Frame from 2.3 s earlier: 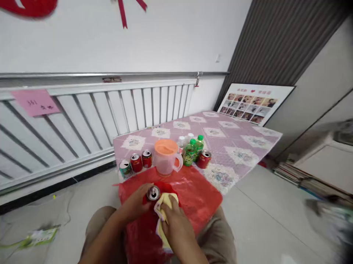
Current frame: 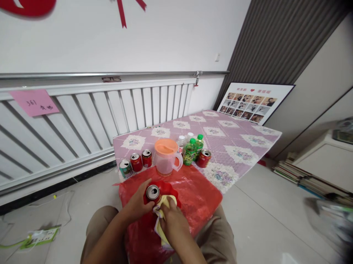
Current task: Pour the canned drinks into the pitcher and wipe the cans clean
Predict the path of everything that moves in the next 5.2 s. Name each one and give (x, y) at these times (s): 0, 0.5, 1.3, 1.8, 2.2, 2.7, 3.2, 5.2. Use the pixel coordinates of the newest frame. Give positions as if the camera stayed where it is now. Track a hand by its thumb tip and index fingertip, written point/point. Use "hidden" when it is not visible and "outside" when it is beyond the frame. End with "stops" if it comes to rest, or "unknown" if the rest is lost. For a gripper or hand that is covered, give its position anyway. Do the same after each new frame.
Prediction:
yellow cloth: (165, 216) (165, 212) (164, 212) (165, 215) (164, 216) (168, 207) (162, 214) (164, 213)
right hand: (165, 219)/(160, 206) (164, 219)/(158, 206) (166, 220)/(158, 206) (165, 220)/(159, 206) (165, 220)/(159, 207) (171, 197)/(174, 186) (162, 204)/(166, 190) (165, 205)/(167, 191)

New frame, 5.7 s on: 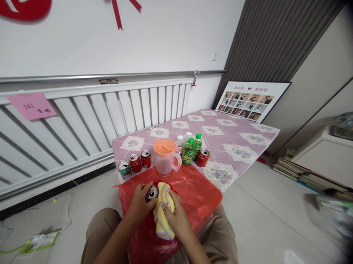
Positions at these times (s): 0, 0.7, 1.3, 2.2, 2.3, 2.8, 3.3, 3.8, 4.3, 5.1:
yellow cloth: (164, 211) (164, 213) (164, 216) (165, 216) (165, 216) (165, 210) (165, 216) (164, 209) (165, 212) (169, 231)
right hand: (165, 204)/(167, 189) (165, 206)/(167, 190) (165, 207)/(165, 193) (166, 207)/(166, 192) (166, 208)/(165, 192) (165, 203)/(166, 188) (165, 208)/(165, 193) (165, 204)/(166, 188) (165, 205)/(165, 190) (168, 219)/(163, 201)

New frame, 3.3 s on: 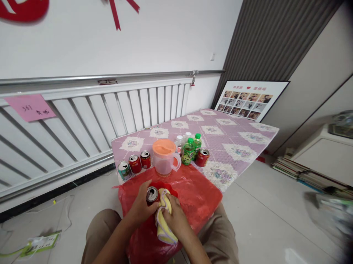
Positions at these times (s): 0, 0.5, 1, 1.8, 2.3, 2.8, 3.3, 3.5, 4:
red soda can: (152, 196) (151, 195) (152, 195) (153, 195) (152, 196) (153, 196) (154, 198) (158, 200) (163, 202)
yellow cloth: (165, 216) (164, 210) (165, 213) (169, 231) (194, 208) (187, 197) (187, 197) (193, 199) (193, 199)
left hand: (155, 202)/(152, 182) (151, 201)/(154, 182) (150, 202)/(154, 182) (150, 202)/(155, 182) (150, 203)/(156, 184) (151, 204)/(156, 183) (154, 203)/(152, 179) (157, 202)/(153, 176) (162, 197)/(155, 175)
right hand: (165, 208)/(165, 193) (165, 204)/(166, 188) (165, 205)/(165, 190) (168, 219)/(162, 201) (194, 201)/(192, 187) (187, 208)/(183, 193) (187, 202)/(187, 189) (180, 206)/(180, 188) (163, 219)/(167, 190)

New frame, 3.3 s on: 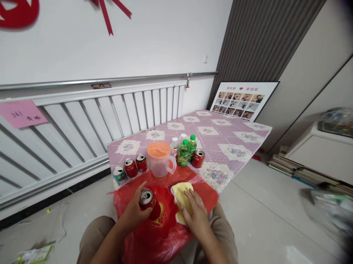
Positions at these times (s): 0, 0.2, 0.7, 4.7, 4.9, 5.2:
red soda can: (149, 202) (153, 205) (158, 206) (192, 164) stops
left hand: (149, 208)/(147, 183) (152, 206)/(148, 180) (155, 202)/(149, 179) unknown
right hand: (183, 205)/(183, 192) (175, 210)/(176, 190) (158, 225)/(163, 193) (211, 193)/(209, 192) (206, 194)/(205, 190) (182, 191)/(180, 187)

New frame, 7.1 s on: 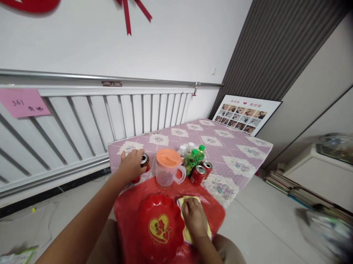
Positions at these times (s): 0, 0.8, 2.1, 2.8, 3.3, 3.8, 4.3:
red and black soda can: (145, 162) (158, 214) stops
clear pitcher with orange lid: (167, 168) (167, 168) (166, 168) (185, 173) (197, 205) (196, 208) hidden
left hand: (144, 166)/(144, 152) (160, 225)/(160, 200) (157, 226)/(156, 202) stops
right hand: (186, 203)/(183, 203) (186, 204)/(183, 204) (180, 164)/(176, 171) (203, 156)/(210, 169) (203, 182)/(212, 193) (191, 187)/(205, 196) unknown

